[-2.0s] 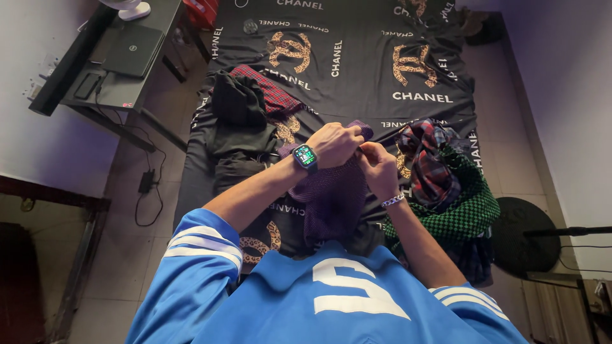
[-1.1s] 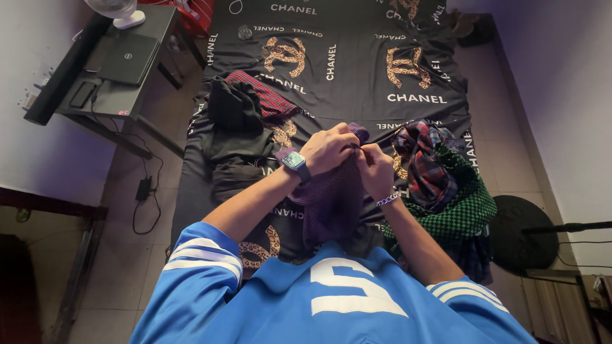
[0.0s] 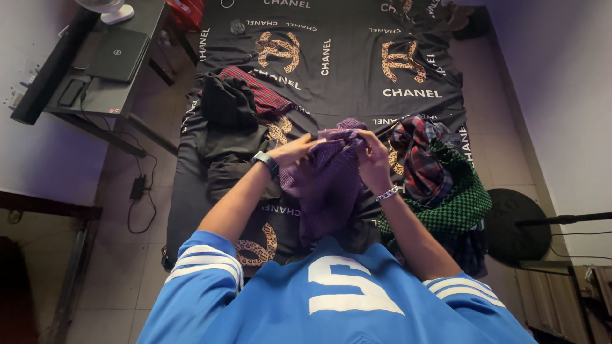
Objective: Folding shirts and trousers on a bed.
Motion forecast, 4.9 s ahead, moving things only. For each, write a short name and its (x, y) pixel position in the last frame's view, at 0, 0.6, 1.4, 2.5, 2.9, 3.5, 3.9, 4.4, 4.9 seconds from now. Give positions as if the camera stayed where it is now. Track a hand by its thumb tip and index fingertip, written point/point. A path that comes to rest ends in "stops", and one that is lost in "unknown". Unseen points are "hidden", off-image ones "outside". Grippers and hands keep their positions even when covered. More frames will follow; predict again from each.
purple checked shirt: (327, 180) (325, 173) (340, 178) (327, 174) (348, 149) (338, 151) (341, 143) (326, 137) (332, 134)
left hand: (320, 144)/(321, 146) (321, 121)/(330, 96) (327, 166)/(329, 154) (301, 149)/(295, 139) (259, 116)/(261, 116) (240, 128)/(249, 119) (243, 88)/(230, 92) (284, 136)/(275, 111) (282, 190)/(271, 183)
right hand: (354, 143)/(352, 134) (342, 144)/(352, 121) (394, 125)/(401, 134) (403, 135)/(395, 133) (441, 103)/(449, 102) (437, 134)/(429, 129) (471, 91)/(475, 90) (384, 138)/(392, 119) (379, 199)/(396, 196)

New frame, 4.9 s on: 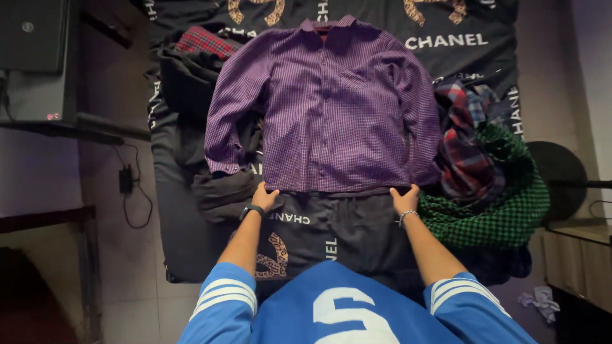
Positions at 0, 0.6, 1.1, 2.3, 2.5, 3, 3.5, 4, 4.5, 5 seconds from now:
purple checked shirt: (330, 113) (332, 113) (326, 130) (337, 125) stops
left hand: (278, 190)/(265, 180) (278, 179)/(275, 182) (266, 213)/(256, 212) (275, 145)/(270, 147) (346, 173)/(338, 167) (298, 197)/(283, 164) stops
right hand: (391, 189)/(411, 182) (405, 186)/(411, 186) (398, 212)/(410, 207) (362, 211)/(379, 201) (362, 211)/(378, 202) (362, 198)/(370, 194) (347, 155)/(347, 155) (388, 170)/(381, 176) (370, 173)/(382, 166) (365, 195)/(365, 186)

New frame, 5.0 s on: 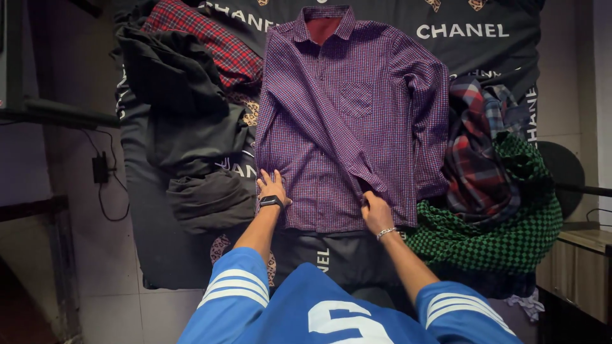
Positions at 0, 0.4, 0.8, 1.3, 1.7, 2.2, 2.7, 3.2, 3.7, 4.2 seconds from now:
purple checked shirt: (336, 124) (336, 122) (338, 132) (341, 132) (339, 134) (330, 123) (329, 125) (333, 132) (332, 166) (320, 105)
left hand: (292, 204)/(276, 170) (290, 200)/(274, 167) (335, 163)/(322, 171) (341, 181)/(337, 174) (295, 147)/(316, 153) (288, 165)/(286, 165) (267, 182)/(244, 170) (271, 214)/(274, 212) (246, 201)/(256, 188) (279, 124)/(267, 106)
right hand: (364, 206)/(365, 196) (382, 188)/(389, 190) (397, 198)/(402, 200) (440, 183)/(448, 190) (327, 187)/(328, 182) (334, 201)/(334, 196) (398, 202)/(422, 192) (400, 198)/(396, 196) (439, 201)/(425, 191) (384, 109)/(391, 97)

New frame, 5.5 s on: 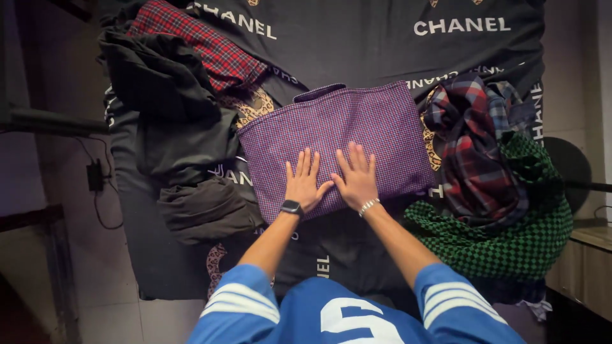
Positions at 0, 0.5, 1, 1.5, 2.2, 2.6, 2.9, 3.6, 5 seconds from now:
purple checked shirt: (335, 150) (334, 149) (335, 147) (335, 146) (332, 149) (328, 146) (328, 147) (294, 162) (309, 140)
left hand: (331, 184)/(314, 153) (333, 179)/(300, 145) (334, 178)/(300, 145) (332, 176)/(299, 145) (327, 180)/(299, 146) (291, 175)/(256, 149) (294, 174)/(260, 146) (267, 163)/(264, 155) (289, 152)/(284, 144)
right hand: (336, 173)/(345, 149) (338, 152)/(352, 131) (368, 123)/(379, 98) (325, 151)/(321, 125) (393, 196)/(401, 196) (383, 180)/(383, 176) (368, 172)/(374, 165) (310, 220)/(303, 210) (343, 170)/(346, 155)

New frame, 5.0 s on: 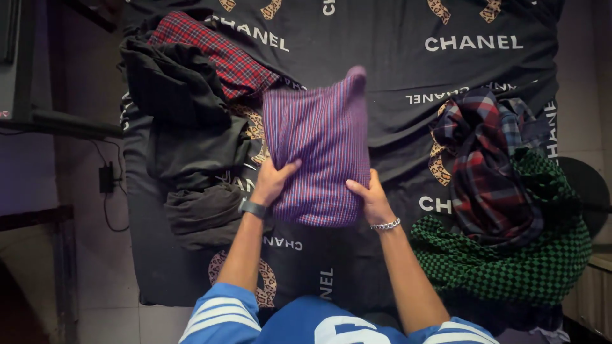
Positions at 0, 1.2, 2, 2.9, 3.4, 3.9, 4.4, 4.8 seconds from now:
purple checked shirt: (318, 153) (334, 72) (321, 197) (311, 166) (275, 131) (263, 113) stops
black folded garment: (174, 84) (174, 84) (174, 84) (174, 84) (174, 84) (174, 84) (183, 93) (187, 96)
left hand: (298, 164)/(294, 156) (293, 136)/(273, 113) (297, 217)/(302, 199) (308, 193)/(302, 173) (272, 124)/(252, 113) (155, 91)/(105, 70) (169, 107)/(155, 97) (176, 109)/(156, 102)
right hand: (350, 183)/(353, 169) (378, 136)/(407, 88) (361, 225)/(350, 205) (378, 185)/(374, 180) (338, 114)/(356, 104) (293, 160)/(314, 121) stops

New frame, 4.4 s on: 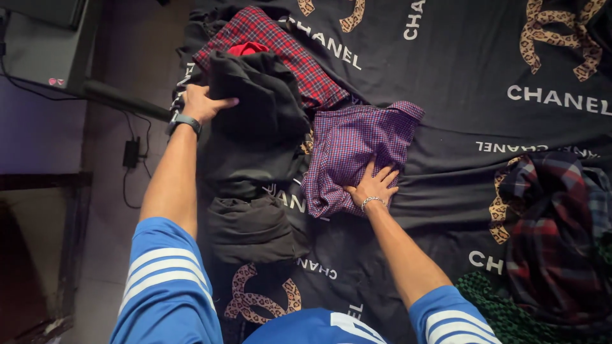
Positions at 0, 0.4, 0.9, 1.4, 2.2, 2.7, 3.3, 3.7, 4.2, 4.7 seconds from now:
purple checked shirt: (359, 156) (357, 159) (347, 166) stops
black folded garment: (256, 98) (263, 105) (257, 139) (263, 154) (326, 181) (331, 197) (333, 191) (347, 186) (319, 187) (206, 220)
dark grey-brown folded trousers: (254, 229) (254, 229) (254, 229) (254, 229) (254, 229) (242, 233) (251, 230) (200, 240) (218, 235) hidden
left hand: (235, 107)/(223, 92) (245, 113)/(225, 99) (223, 143)/(224, 136) (257, 185)/(229, 169) (274, 190)/(260, 167) (234, 220)/(203, 209) (233, 219)/(233, 209) (171, 226)/(180, 219) (193, 217)/(208, 205) (165, 251)/(168, 242)
right hand: (344, 188)/(377, 156) (344, 189)/(376, 156) (347, 189)/(378, 158) (349, 189)/(382, 158) (395, 185)/(361, 171) (353, 208)/(351, 197) (350, 197)/(344, 196) (366, 197)/(358, 199) (335, 203)/(332, 194) (236, 201)/(241, 180)

